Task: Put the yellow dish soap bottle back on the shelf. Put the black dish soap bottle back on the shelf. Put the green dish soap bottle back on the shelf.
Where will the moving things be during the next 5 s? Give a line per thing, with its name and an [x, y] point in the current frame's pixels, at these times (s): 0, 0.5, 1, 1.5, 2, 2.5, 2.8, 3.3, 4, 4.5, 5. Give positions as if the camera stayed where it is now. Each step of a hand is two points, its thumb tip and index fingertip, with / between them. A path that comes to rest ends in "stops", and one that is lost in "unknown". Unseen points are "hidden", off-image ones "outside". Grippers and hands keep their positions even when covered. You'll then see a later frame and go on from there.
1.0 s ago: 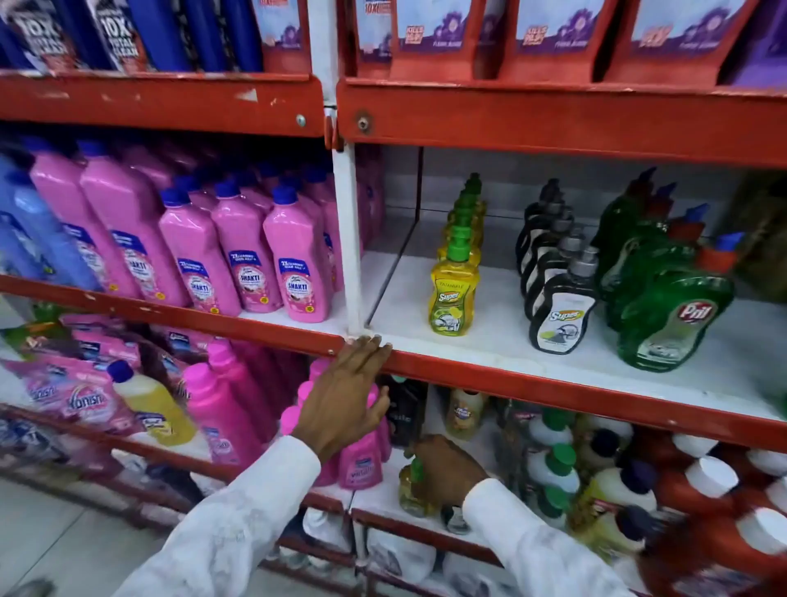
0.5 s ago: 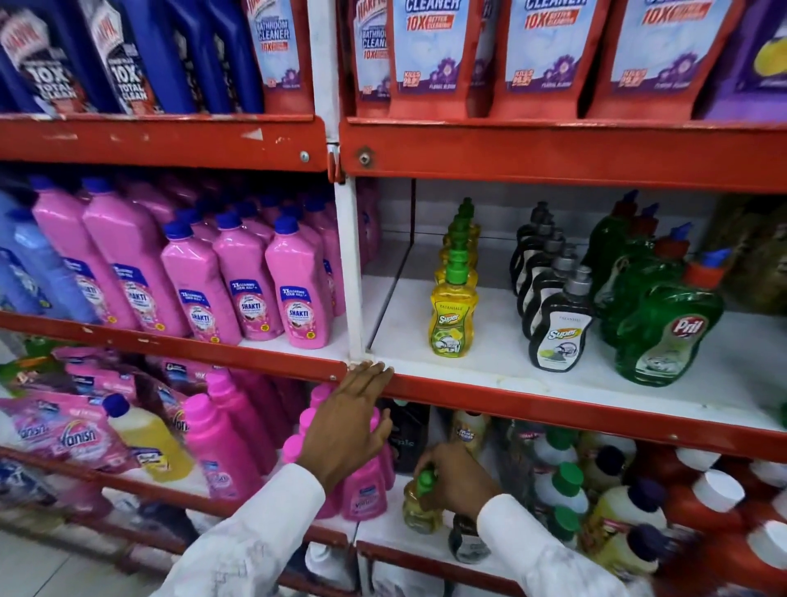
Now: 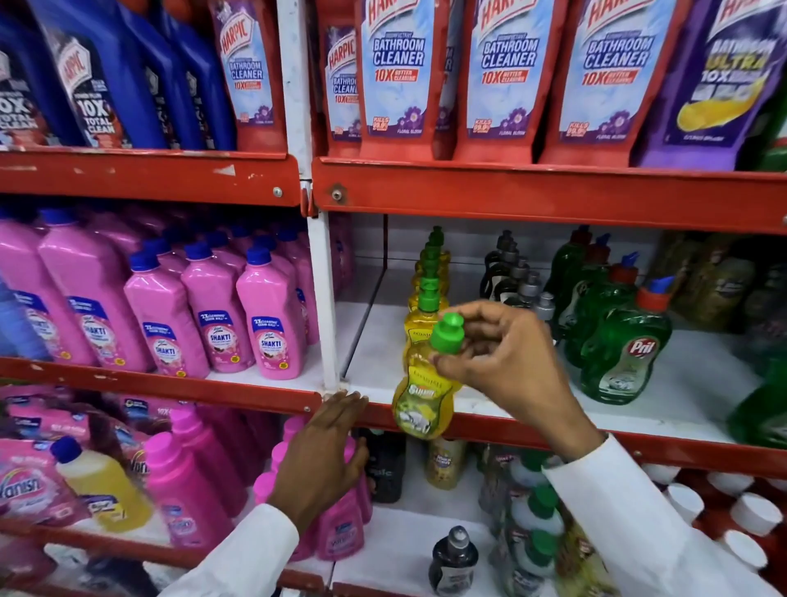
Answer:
yellow dish soap bottle with green cap: [425, 389] [420, 366] stops
black dish soap bottle with grey cap: [454, 565] [454, 565] [454, 565] [458, 562] [520, 493] [564, 378] [546, 379] stops
green Pril dish soap bottle: [764, 412] [764, 412] [764, 412] [764, 412] [764, 412] [764, 412] [764, 412] [764, 412] [750, 375] [621, 362] [617, 369]
left hand: [361, 445]/[365, 400] [366, 453]/[365, 397] [426, 454]/[435, 418] [451, 450]/[465, 410] [440, 438]/[466, 408] [454, 440]/[469, 412] [458, 446]/[469, 409] [576, 471]/[579, 427] [580, 470]/[581, 453] [588, 459]/[588, 456] [620, 412]/[609, 384]
right hand: [433, 366]/[438, 328] [413, 348]/[423, 314] [486, 397]/[485, 371] [462, 550]/[467, 557] [519, 490]/[528, 467] [550, 344]/[566, 335] [532, 347]/[546, 335] [689, 402]/[731, 386] [722, 393]/outside [607, 385]/[667, 371] [662, 412]/[658, 381]

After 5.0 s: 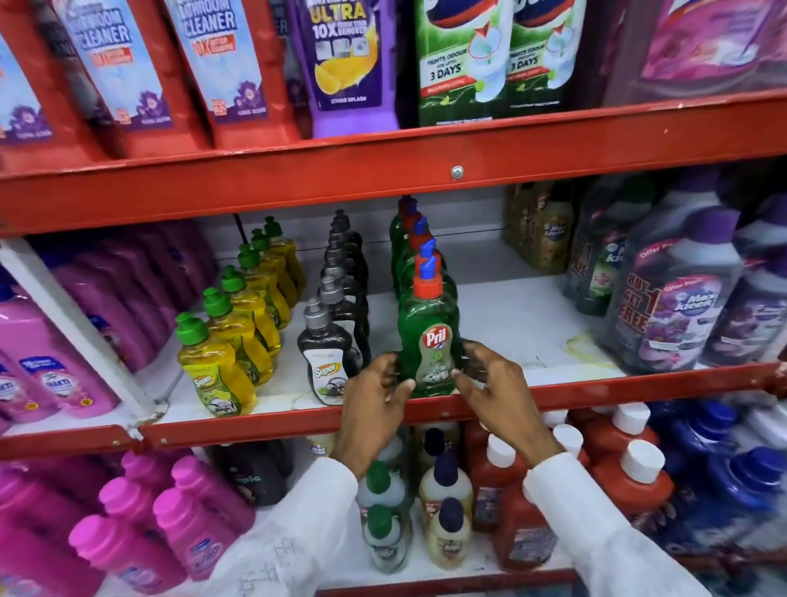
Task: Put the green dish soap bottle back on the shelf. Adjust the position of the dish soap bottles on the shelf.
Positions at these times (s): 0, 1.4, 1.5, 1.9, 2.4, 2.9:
black dish soap bottle with grey cap: [327, 361] [330, 362] [330, 362] [343, 361] stops
left hand: [413, 380]/[406, 355] [313, 393]/[313, 356] [313, 392]/[311, 355] [326, 388]/[319, 358] [253, 404]/[250, 379] [181, 377]/[185, 354]
right hand: [454, 371]/[455, 341] [355, 384]/[351, 352] [353, 382]/[348, 351] [360, 381]/[352, 353] [363, 380]/[356, 359] [237, 386]/[239, 349]

